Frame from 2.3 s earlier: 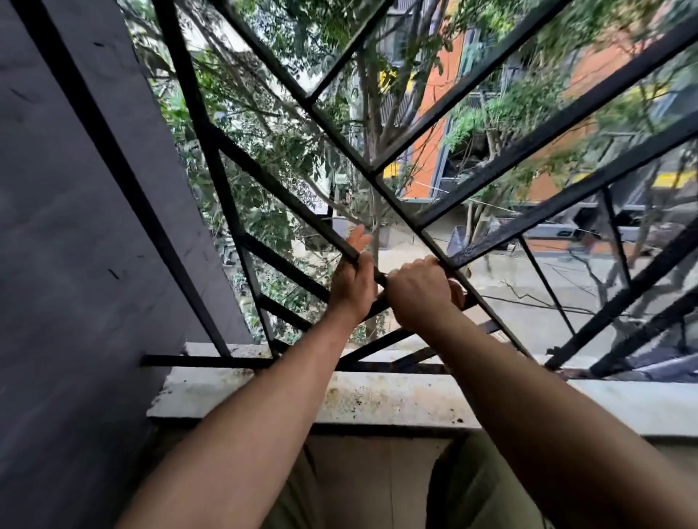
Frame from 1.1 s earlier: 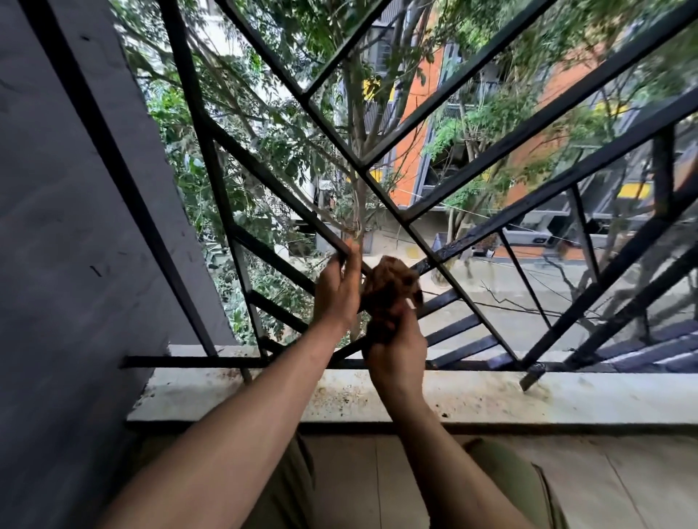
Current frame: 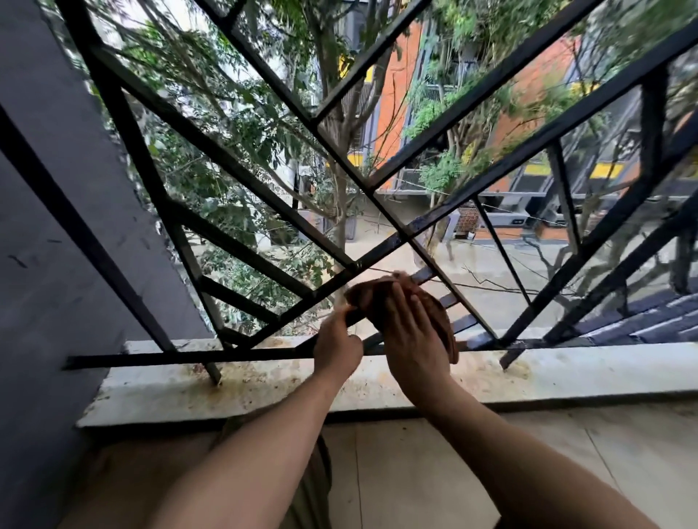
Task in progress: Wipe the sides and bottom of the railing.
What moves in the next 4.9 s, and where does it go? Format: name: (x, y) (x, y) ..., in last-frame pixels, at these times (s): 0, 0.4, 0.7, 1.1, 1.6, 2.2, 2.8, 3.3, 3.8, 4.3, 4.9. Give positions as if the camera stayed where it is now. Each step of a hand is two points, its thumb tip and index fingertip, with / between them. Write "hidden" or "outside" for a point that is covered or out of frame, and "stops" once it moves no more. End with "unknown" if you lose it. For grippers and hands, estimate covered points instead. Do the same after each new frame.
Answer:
reddish-brown cleaning cloth: (390, 300) (381, 304) (396, 314) (433, 278) (357, 320) (330, 354) (308, 352) (291, 351) (388, 287) (405, 279) (385, 341)
left hand: (347, 341)/(358, 311) (332, 348)/(343, 316) (304, 370)/(319, 334) (292, 363)/(305, 339) (268, 374)/(276, 339) (260, 365)/(264, 366) (259, 367)/(259, 362) (275, 362)/(275, 355) (311, 354)/(318, 334) (320, 351)/(320, 337) (338, 349)/(328, 333)
right hand: (398, 327)/(392, 288) (349, 343)/(340, 313) (351, 333)/(349, 315) (388, 292)/(390, 294) (328, 339)/(331, 327) (289, 367)/(287, 340) (273, 373)/(263, 340) (308, 357)/(304, 346) (373, 308)/(370, 291) (402, 315)/(389, 298) (389, 340)/(398, 324)

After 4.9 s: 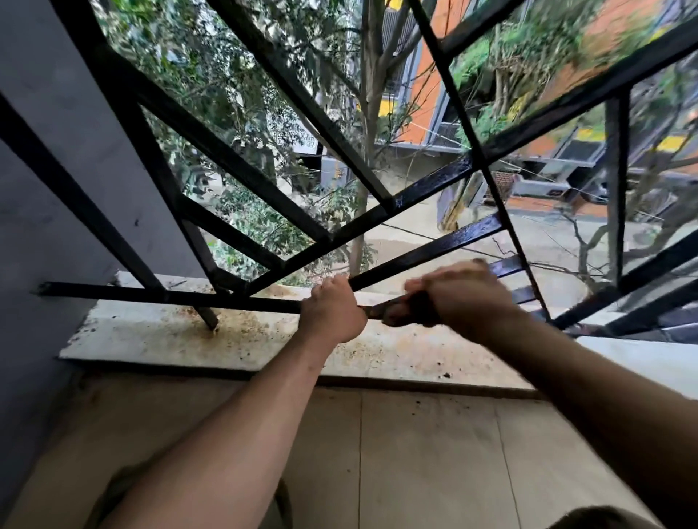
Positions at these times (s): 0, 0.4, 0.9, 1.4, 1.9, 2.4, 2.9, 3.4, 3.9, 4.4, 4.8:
reddish-brown cleaning cloth: (414, 309) (414, 311) (467, 276) (477, 277) (365, 324) (358, 314) (381, 316) (448, 329) (506, 306) (422, 321) (412, 321)
left hand: (354, 310)/(344, 289) (353, 311)/(342, 286) (341, 313)/(345, 283) (341, 317)/(335, 273) (311, 309)/(335, 288) (313, 318)/(322, 311) (327, 315)/(317, 313) (446, 362)/(452, 335) (414, 320)/(403, 278) (416, 337)/(403, 282) (403, 336)/(404, 283)
right hand: (420, 308)/(433, 289) (427, 303)/(424, 291) (464, 296)/(477, 270) (433, 298)/(444, 290) (373, 332)/(379, 298) (386, 328)/(393, 301) (396, 322)/(410, 288) (434, 328)/(434, 320) (470, 361)/(455, 319) (437, 326)/(436, 316) (431, 337)/(427, 315)

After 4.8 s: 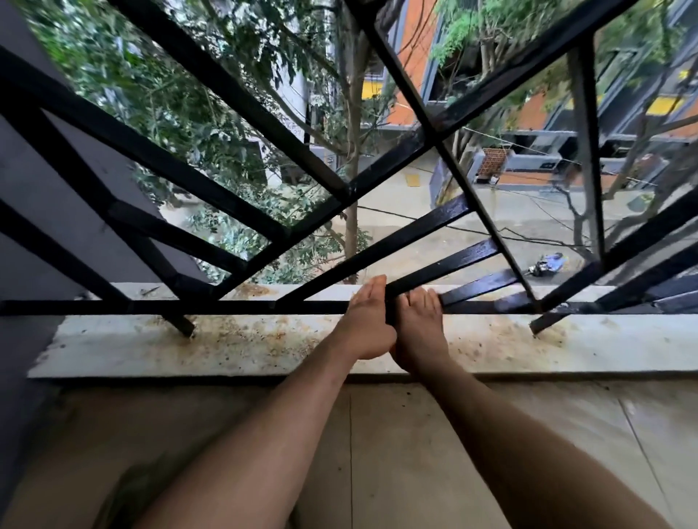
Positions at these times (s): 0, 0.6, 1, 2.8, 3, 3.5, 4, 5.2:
reddish-brown cleaning cloth: (393, 312) (421, 310) (386, 320) (435, 302) (515, 305) (480, 301) (452, 286) (576, 306)
left hand: (383, 329)/(381, 274) (346, 325)/(356, 292) (335, 319)/(346, 283) (420, 291)/(401, 289) (437, 327)/(432, 298) (433, 335)/(437, 284) (424, 326)/(420, 287) (492, 299)/(490, 266)
right hand: (413, 327)/(408, 304) (423, 311)/(409, 307) (406, 330)/(384, 313) (476, 320)/(472, 317) (515, 331)/(511, 317) (454, 347)/(447, 327) (453, 339)/(442, 314) (557, 333)/(547, 284)

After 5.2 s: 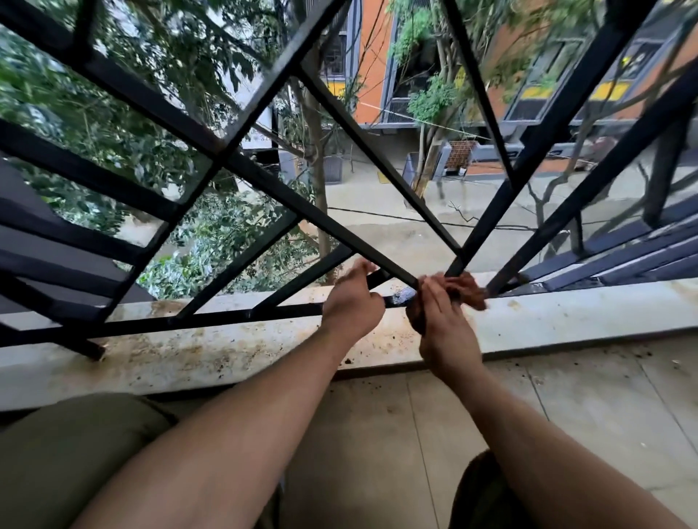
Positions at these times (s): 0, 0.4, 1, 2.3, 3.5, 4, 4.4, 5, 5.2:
reddish-brown cleaning cloth: (453, 293) (440, 294) (452, 290) (400, 277) (333, 231) (372, 259) (330, 232) (376, 135) (326, 96)
left hand: (373, 295)/(374, 263) (380, 312)/(383, 275) (381, 316)/(381, 277) (312, 277)/(322, 252) (255, 249)/(283, 204) (258, 246)/(284, 215) (270, 230)/(270, 215) (340, 151)/(355, 132) (321, 136)/(342, 121)
right hand: (439, 321)/(427, 276) (445, 306)/(430, 270) (429, 307)/(424, 278) (403, 289)/(387, 275) (341, 261)/(302, 223) (359, 275)/(337, 237) (333, 262)/(319, 228) (360, 147)/(329, 121) (330, 146)/(304, 78)

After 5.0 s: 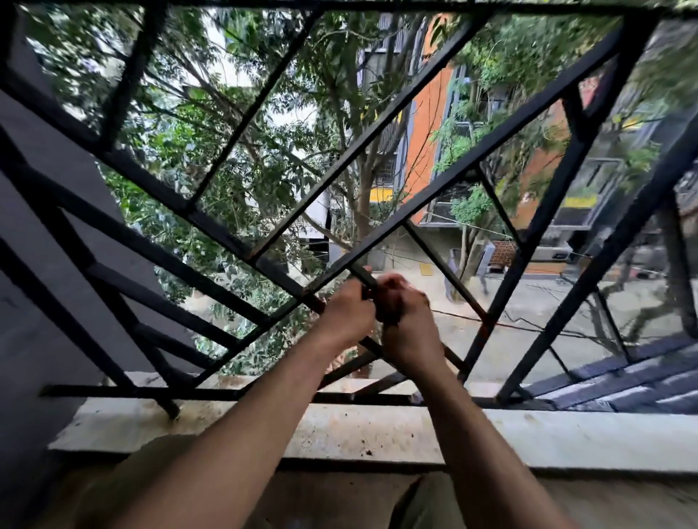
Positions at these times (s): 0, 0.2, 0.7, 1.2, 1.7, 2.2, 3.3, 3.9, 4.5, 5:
reddish-brown cleaning cloth: (388, 298) (362, 279) (394, 314) (431, 341) (430, 338) (452, 373) (448, 359) (492, 284) (501, 260) (450, 250)
left hand: (369, 299)/(380, 288) (359, 289)/(372, 282) (359, 281)/(378, 277) (364, 278)/(400, 283) (365, 277)/(412, 284) (362, 278)/(419, 284) (365, 279)/(415, 288) (449, 308)/(456, 275) (435, 324)/(445, 280) (429, 284)/(438, 240)
right hand: (379, 304)/(363, 289) (362, 303)/(352, 270) (385, 314)/(382, 310) (417, 350)/(411, 334) (419, 348)/(415, 342) (463, 382)/(463, 343) (434, 373)/(433, 358) (489, 317)/(479, 304) (510, 291)/(498, 271) (451, 291)/(442, 261)

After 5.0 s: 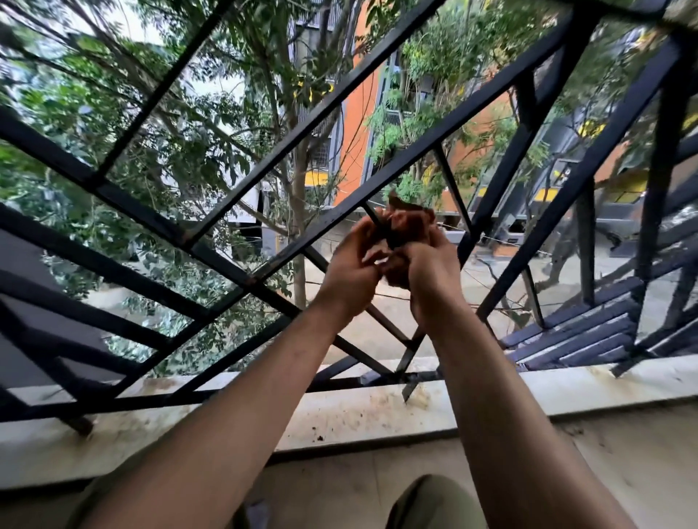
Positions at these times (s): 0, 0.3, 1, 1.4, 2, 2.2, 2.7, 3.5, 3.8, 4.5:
reddish-brown cleaning cloth: (405, 232) (382, 220) (403, 263) (419, 283) (506, 190) (505, 140) (485, 187) (461, 185) (454, 177) (544, 96)
left hand: (385, 268)/(393, 223) (368, 230)/(384, 219) (353, 215)/(385, 221) (366, 223)/(387, 242) (439, 179)/(450, 180) (426, 176)/(424, 180) (418, 175)/(420, 183) (448, 154)/(460, 162) (432, 161)/(457, 170) (481, 102)/(468, 87)
right hand: (405, 273)/(397, 244) (382, 263)/(365, 232) (390, 258)/(386, 267) (421, 299)/(407, 288) (494, 224)/(493, 160) (498, 178)/(491, 159) (455, 230)/(454, 227) (459, 206)/(452, 193) (456, 204)/(451, 189) (540, 151)/(552, 76)

